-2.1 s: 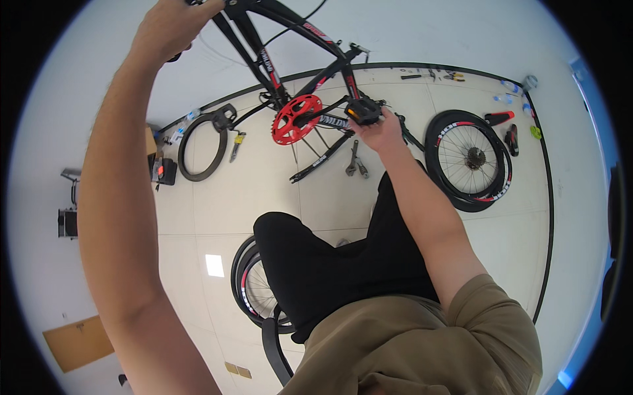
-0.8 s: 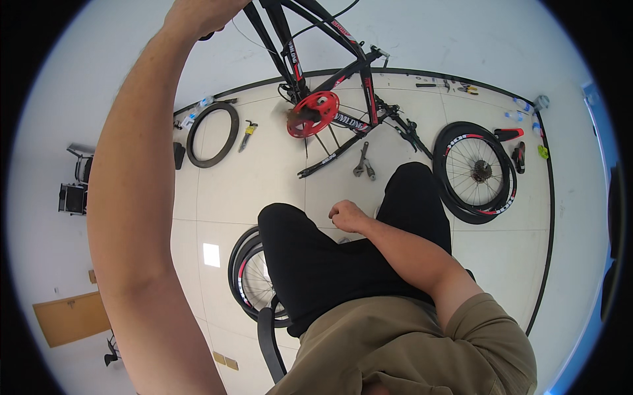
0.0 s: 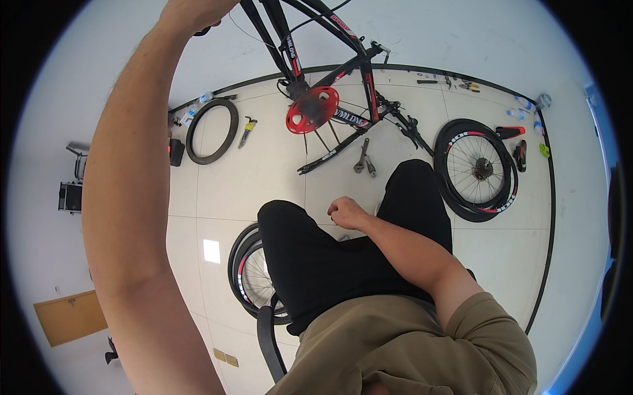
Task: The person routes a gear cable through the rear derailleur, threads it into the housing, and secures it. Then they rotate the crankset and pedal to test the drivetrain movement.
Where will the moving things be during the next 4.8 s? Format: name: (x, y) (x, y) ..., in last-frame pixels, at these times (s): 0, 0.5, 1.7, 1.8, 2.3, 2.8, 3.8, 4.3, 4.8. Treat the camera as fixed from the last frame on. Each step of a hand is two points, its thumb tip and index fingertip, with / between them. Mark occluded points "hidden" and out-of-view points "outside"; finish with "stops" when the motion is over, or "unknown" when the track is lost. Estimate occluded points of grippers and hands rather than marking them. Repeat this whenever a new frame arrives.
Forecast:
black and red bicycle frame: (321, 57) (320, 58) (320, 59) (319, 59) (320, 59) (321, 59) (312, 65) (300, 54) (304, 60)
left hand: outside outside outside outside outside outside outside outside (208, 56)/(172, 61)
right hand: (337, 215)/(330, 214) (336, 214)/(329, 213) (337, 215)/(328, 214) (336, 215)/(328, 214) (337, 214)/(328, 214) (337, 214)/(328, 214) (310, 12)/outside outside outside

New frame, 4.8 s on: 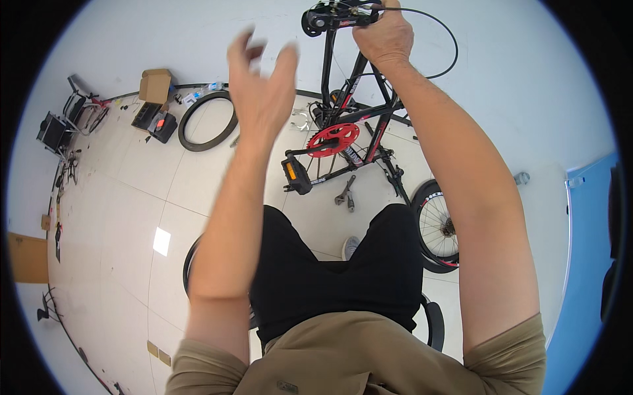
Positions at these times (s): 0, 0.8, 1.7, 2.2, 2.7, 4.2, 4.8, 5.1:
left hand: (293, 50)/(250, 34) (315, 195)/(312, 193) (343, 193)/(327, 193) (362, 175)/(361, 178) (392, 145)/(400, 145) (311, 190)/(306, 185) (294, 176)/(300, 170) (302, 181)/(303, 175)

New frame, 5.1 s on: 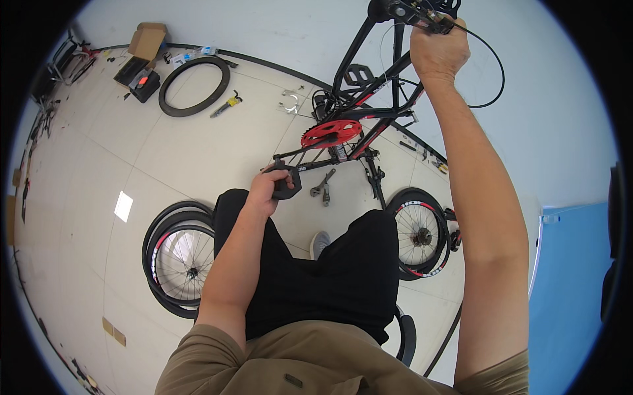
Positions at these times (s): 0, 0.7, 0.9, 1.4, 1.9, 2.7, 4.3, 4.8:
left hand: (286, 170)/(287, 163) (284, 168)/(280, 163) (289, 168)/(278, 156) (333, 168)/(327, 134) (324, 229)/(326, 216) (324, 231)/(324, 216) (324, 231)/(323, 218) (334, 103)/(342, 81)
right hand: (420, 18)/(437, 21) (420, 17)/(436, 20) (419, 17)/(436, 20) (421, 19)/(435, 21) (413, 19)/(431, 21) (415, 16)/(431, 21) (418, 17)/(433, 20) (403, 21)/(421, 21)

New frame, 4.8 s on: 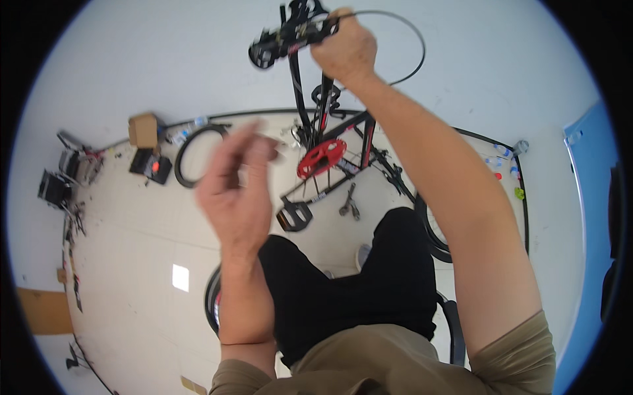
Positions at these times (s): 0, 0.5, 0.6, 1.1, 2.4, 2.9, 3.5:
black and red bicycle frame: (326, 109) (336, 114) (323, 119) (334, 114) (354, 132) (351, 135) (359, 86)
left hand: (274, 151)/(272, 131) (333, 37)/(289, 9) (338, 41)/(279, 9) (327, 50)/(303, 34) (337, 33)/(313, 28) (335, 36)/(314, 32) (304, 40)/(271, 27)
right hand: (317, 36)/(331, 25) (312, 43)/(330, 35) (308, 42)/(325, 35) (325, 44)/(339, 27) (524, 378)/(552, 352) (524, 380)/(557, 354) (559, 278)/(572, 244)

